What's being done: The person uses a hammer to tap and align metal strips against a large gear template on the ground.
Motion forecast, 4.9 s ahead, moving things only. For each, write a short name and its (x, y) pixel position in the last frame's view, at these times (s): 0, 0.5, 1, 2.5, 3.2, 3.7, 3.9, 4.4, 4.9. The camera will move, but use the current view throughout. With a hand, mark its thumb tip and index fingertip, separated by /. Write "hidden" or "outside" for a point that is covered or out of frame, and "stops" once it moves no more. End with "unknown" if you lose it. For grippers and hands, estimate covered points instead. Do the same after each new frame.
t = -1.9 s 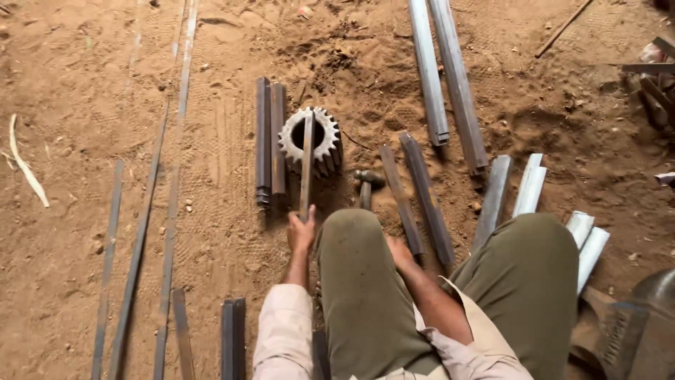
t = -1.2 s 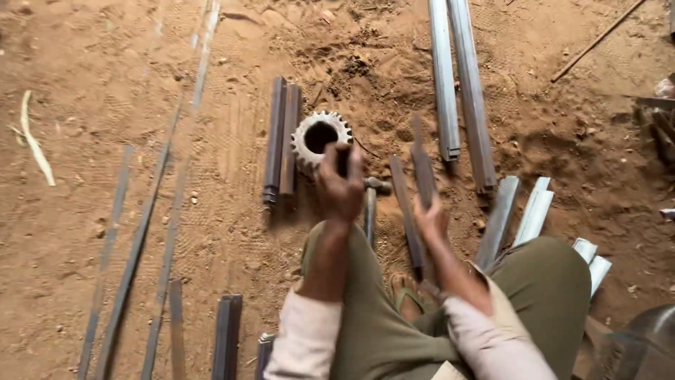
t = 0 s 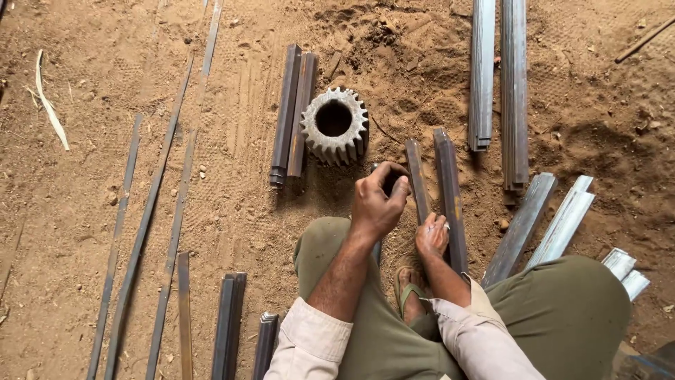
ball-peen hammer: (377, 251) (377, 251) (377, 251) (377, 251) (377, 251) (376, 193) (356, 165) (316, 173) (381, 197)
short steel angle strip: (419, 192) (410, 169) (414, 200) stops
short steel angle strip: (286, 110) (286, 110) (285, 99) (331, 130) (327, 110) (316, 173) (316, 191) (322, 179) (323, 162)
left hand: (400, 178)/(404, 178) (403, 174)/(402, 170) (289, 148)/(269, 147) (343, 147)/(348, 154) (332, 120)/(351, 134) (325, 225)/(316, 227) (312, 251)/(308, 245) (303, 244)/(302, 232) (330, 210)/(308, 191)
right hand: (425, 226)/(433, 218) (405, 192)/(415, 189) (530, 214)/(533, 216) (500, 233)/(508, 219) (378, 238)/(369, 245) (379, 227)/(391, 230) (379, 204)/(385, 203) (365, 188)/(374, 191) (393, 228)/(406, 219)

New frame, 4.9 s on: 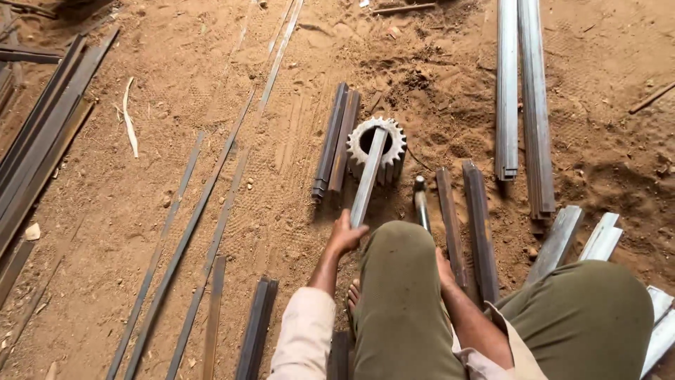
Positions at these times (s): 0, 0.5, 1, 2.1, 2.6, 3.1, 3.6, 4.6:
ball-peen hammer: (422, 206) (428, 201) (428, 203) (460, 150) (521, 113) (442, 180) (436, 213) (434, 213)
short steel angle strip: (368, 177) (385, 142) (393, 135) (379, 149) (376, 162) (371, 173) (379, 65) (381, 151)
left hand: (366, 227)/(346, 208) (377, 151)/(396, 166) (383, 132)/(411, 150) (380, 196)/(372, 198) (376, 209)/(369, 211) (373, 220)/(363, 217) (336, 99)/(353, 89) (381, 157)/(395, 172)
right hand: (422, 252)/(434, 247) (433, 252)/(427, 257) (430, 252)/(426, 258) (437, 220)/(440, 215) (454, 187)/(458, 177) (439, 223)/(447, 223) (438, 240)/(447, 240) (434, 264)/(445, 259)

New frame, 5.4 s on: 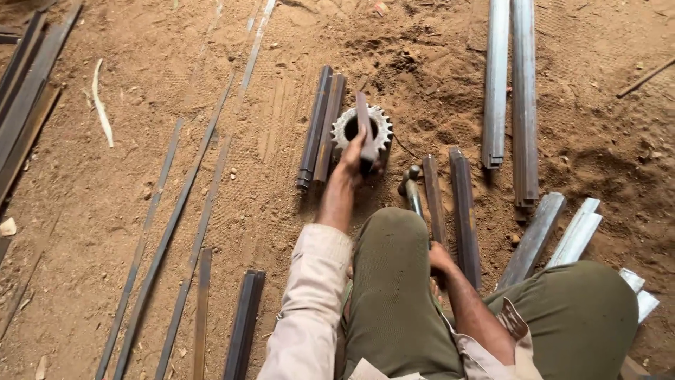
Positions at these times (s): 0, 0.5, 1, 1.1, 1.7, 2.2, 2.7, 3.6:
ball-peen hammer: (413, 197) (385, 221) stops
short steel angle strip: (365, 129) (350, 137) (505, 72) (457, 156) (429, 208) (428, 202) (416, 192) (423, 188)
left hand: (362, 125)/(380, 144) (344, 176)/(342, 180) (391, 111)/(388, 114) (397, 135)/(398, 136) (371, 143)/(367, 143) (347, 164)/(339, 160) (346, 178)/(337, 173) (389, 164)/(381, 164)
right hand: (413, 251)/(427, 243) (408, 240)/(416, 230) (466, 127)/(478, 116) (446, 183)/(454, 173) (422, 224)/(438, 221) (433, 230)/(439, 226) (403, 196)/(413, 191) (496, 198)/(499, 182)

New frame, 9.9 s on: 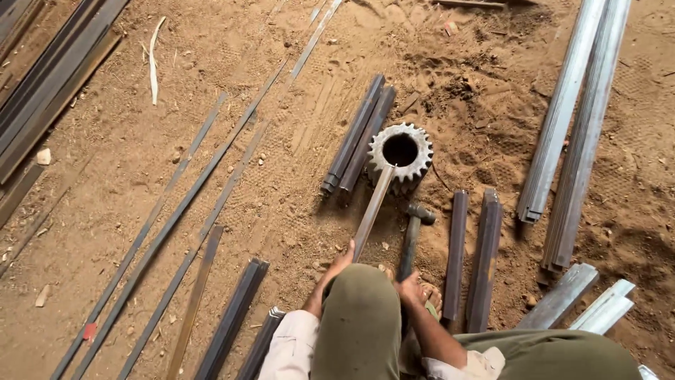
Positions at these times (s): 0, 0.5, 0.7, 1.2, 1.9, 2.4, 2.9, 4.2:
ball-peen hammer: (411, 241) (459, 161) (461, 164) (469, 154) (440, 213) (444, 249) (443, 248) (638, 164)
short steel angle strip: (372, 213) (372, 206) (374, 203) (380, 197) (380, 193) (403, 163) (416, 143) (405, 147)
left hand: (351, 233)/(354, 253) (352, 233)/(355, 253) (352, 231)/(355, 251) (359, 235)/(357, 249) (351, 230)/(354, 243) (399, 169)/(415, 184) (413, 138)/(424, 155) (397, 201)/(390, 200)
right hand: (406, 269)/(412, 279) (438, 220)/(433, 213) (423, 212)/(419, 210) (450, 217)/(449, 213) (425, 244)/(439, 248) (429, 290)/(445, 286) (427, 290)/(439, 289) (518, 205)/(535, 193)

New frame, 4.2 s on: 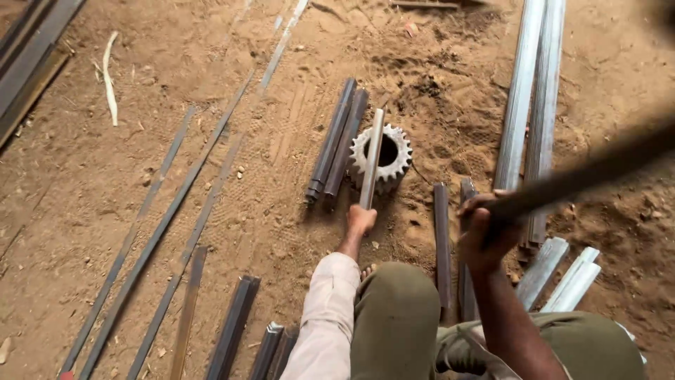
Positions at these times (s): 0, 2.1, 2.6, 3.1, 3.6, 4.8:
ball-peen hammer: (580, 174) (388, 216) stops
short steel angle strip: (372, 159) outside (492, 174) hidden hidden (478, 214)
left hand: (370, 213)/(364, 213) (309, 121)/(295, 79) (302, 170)/(295, 169) (298, 180)/(290, 183) (321, 212)/(309, 210) (312, 201)/(302, 201)
right hand: (482, 210)/(496, 198) (356, 57)/outside (485, 215)/(493, 213) unknown

